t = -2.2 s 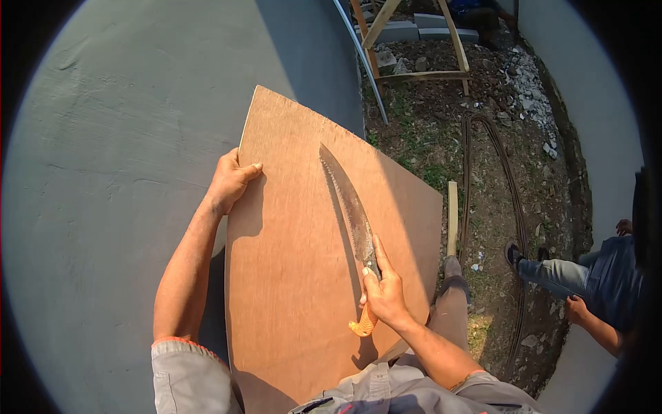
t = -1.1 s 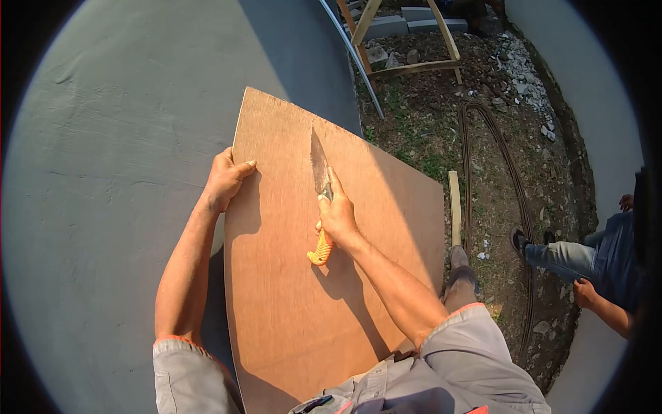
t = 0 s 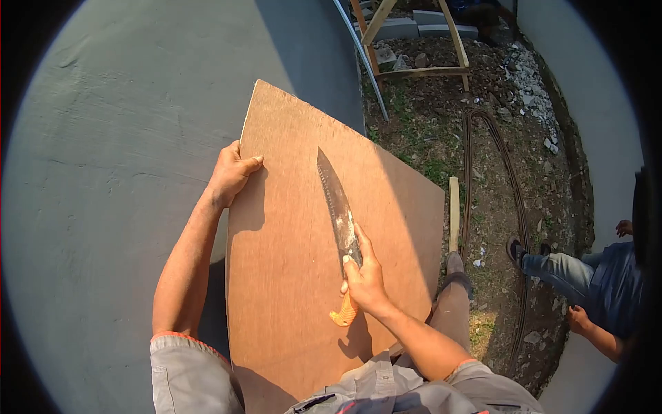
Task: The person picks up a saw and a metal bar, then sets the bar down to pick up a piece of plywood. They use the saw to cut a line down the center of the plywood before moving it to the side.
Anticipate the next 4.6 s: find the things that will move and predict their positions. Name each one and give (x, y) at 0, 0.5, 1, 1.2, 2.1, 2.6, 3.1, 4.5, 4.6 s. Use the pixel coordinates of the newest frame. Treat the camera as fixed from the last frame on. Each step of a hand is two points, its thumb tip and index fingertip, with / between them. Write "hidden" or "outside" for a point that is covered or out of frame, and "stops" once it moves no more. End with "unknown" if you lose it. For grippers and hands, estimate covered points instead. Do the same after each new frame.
curved hand saw with orange handle: (346, 234) (326, 209) (336, 203) (338, 200) (345, 248) (350, 262) (335, 245) (325, 235) (334, 269)
large plywood sheet: (321, 252) (321, 254) (326, 252) (327, 257) (322, 278) (322, 277) (320, 279) stops
left hand: (261, 157)/(257, 150) (259, 157)/(256, 149) (259, 159)/(255, 151) (254, 193)/(249, 182) (256, 224)/(251, 207) stops
right hand: (346, 254)/(355, 219) (325, 239)/(337, 205) (338, 221)/(347, 192) (340, 216)/(347, 187) (345, 266)/(356, 233) (349, 290)/(359, 255) (336, 260)/(347, 227) (327, 265)/(338, 234) (333, 292)/(345, 260)

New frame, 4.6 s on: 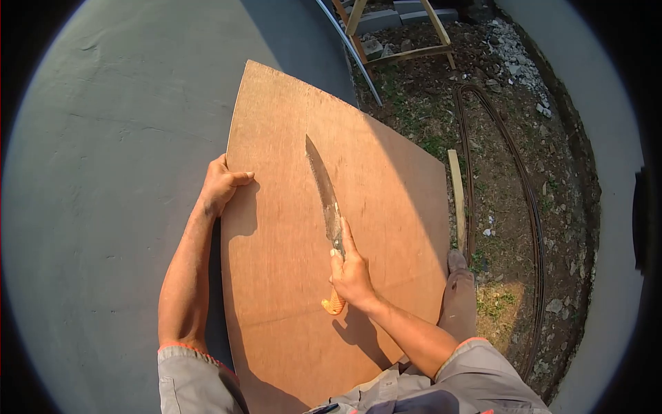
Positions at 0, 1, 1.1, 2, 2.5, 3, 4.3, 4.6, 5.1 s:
curved hand saw with orange handle: (332, 217) (333, 222) (317, 184) (324, 209) (340, 251) (334, 246) (383, 300) (415, 279) (383, 244)
large plywood sheet: (320, 233) (320, 235) (321, 236) (320, 237) (321, 242) (319, 238) (331, 251) (341, 262) (333, 263)
left hand: (252, 175)/(248, 159) (251, 173)/(247, 159) (250, 172)/(246, 158) (250, 169)/(245, 155) (252, 173)/(247, 158) (253, 173)/(248, 159) (250, 171)/(247, 157) (248, 188)/(243, 180) (254, 263)/(246, 247)
right hand: (333, 242)/(342, 207) (333, 245)/(343, 209) (320, 206)/(328, 176) (326, 233)/(336, 198) (338, 271)/(347, 236) (334, 265)/(345, 228) (394, 354)/(406, 318) (426, 335)/(435, 300) (399, 288)/(402, 252)

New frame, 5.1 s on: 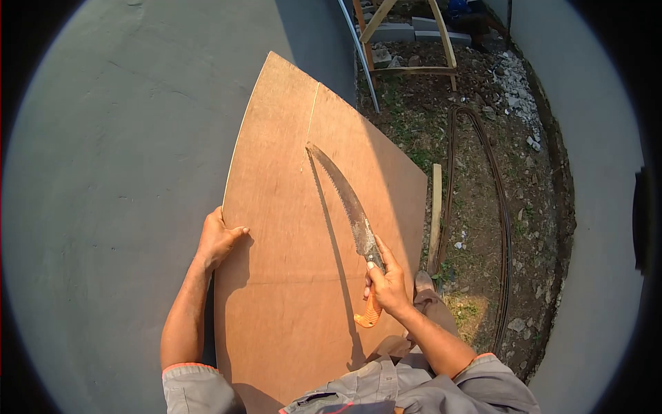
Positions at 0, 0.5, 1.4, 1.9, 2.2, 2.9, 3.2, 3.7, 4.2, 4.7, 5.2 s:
curved hand saw with orange handle: (360, 227) (317, 209) (310, 209) (320, 259) (310, 230) (308, 230) (317, 270) (307, 235) (307, 230) (311, 267) (322, 283)
large plywood sheet: (314, 238) (307, 252) (308, 247) (305, 253) (308, 255) (308, 257) (308, 255) (309, 257) (309, 260) stops
right hand: (369, 266)/(376, 236) (317, 229)/(329, 201) (309, 238)/(322, 211) (313, 275)/(328, 247) (309, 251)/(322, 222) (307, 255)/(319, 228) (312, 290)/(327, 263) (307, 258)/(318, 231) (305, 258)/(317, 230) (309, 284)/(320, 257) (315, 303)/(326, 277)

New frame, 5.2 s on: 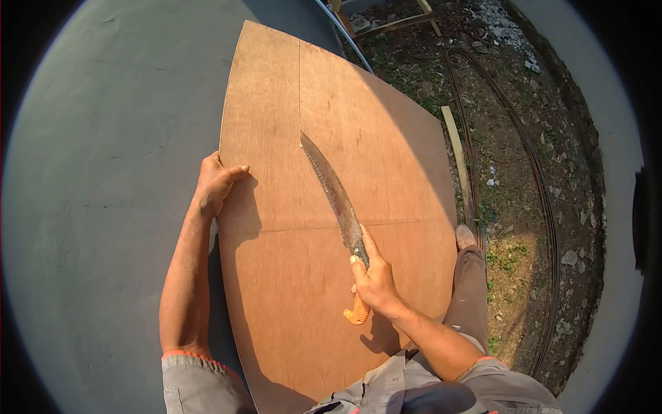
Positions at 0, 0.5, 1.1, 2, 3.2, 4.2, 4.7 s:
curved hand saw with orange handle: (348, 221) (331, 203) (329, 210) (347, 239) (338, 233) (321, 206) (325, 226)
large plywood sheet: (325, 204) (326, 202) (325, 206) (325, 212) (328, 200) (326, 247) (332, 242)
left hand: (247, 167)/(243, 156) (247, 165)/(242, 155) (246, 165)/(243, 156) (247, 165)/(243, 156) (245, 167)/(240, 157) (251, 228)/(238, 221) (248, 228)/(239, 219)
right hand: (344, 248)/(351, 214) (334, 228)/(340, 193) (332, 234)/(338, 201) (347, 262)/(353, 226) (345, 271)/(354, 238) (325, 225)/(333, 192) (331, 247)/(339, 212)

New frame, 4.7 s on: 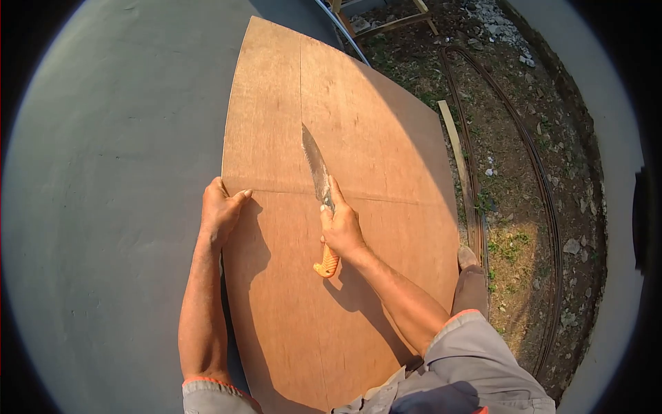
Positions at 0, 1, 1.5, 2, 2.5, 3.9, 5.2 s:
curved hand saw with orange handle: (323, 190) (334, 224) (320, 200) (322, 201) (341, 241) (326, 223) (319, 215)
large plywood sheet: (329, 207) (329, 211) (331, 215) (331, 216) (326, 217) (333, 219) (333, 224)
right hand: (328, 211)/(336, 178) (335, 241)/(345, 207) (326, 226)/(335, 192) (328, 230)/(335, 195) (344, 264)/(352, 228) (333, 251)/(339, 215) (324, 242)/(333, 206)

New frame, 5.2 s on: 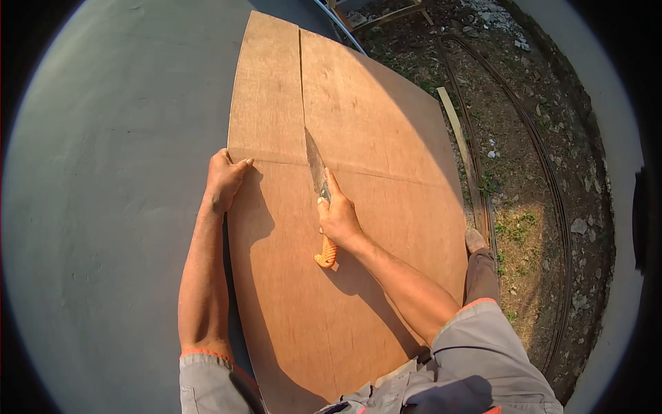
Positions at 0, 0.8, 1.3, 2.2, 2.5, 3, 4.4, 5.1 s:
curved hand saw with orange handle: (321, 185) (321, 185) (345, 221) (347, 225) (353, 218) (354, 219) (356, 233) (347, 241)
large plywood sheet: (335, 195) (336, 194) (332, 196) (336, 202) (322, 219) (319, 231) (344, 218) (344, 217)
left hand: (250, 156)/(246, 154) (251, 157)/(248, 154) (250, 156)/(247, 156) (249, 155)/(245, 155) (251, 158)/(247, 158) (257, 210)/(246, 201) (252, 206)/(246, 200) (251, 209)/(245, 203)
right hand: (327, 212)/(334, 177) (329, 209)/(335, 176) (350, 242)/(354, 207) (353, 255)/(361, 218) (362, 252)/(366, 215) (360, 242)/(365, 207) (357, 250)/(362, 215) (353, 263)/(358, 226)

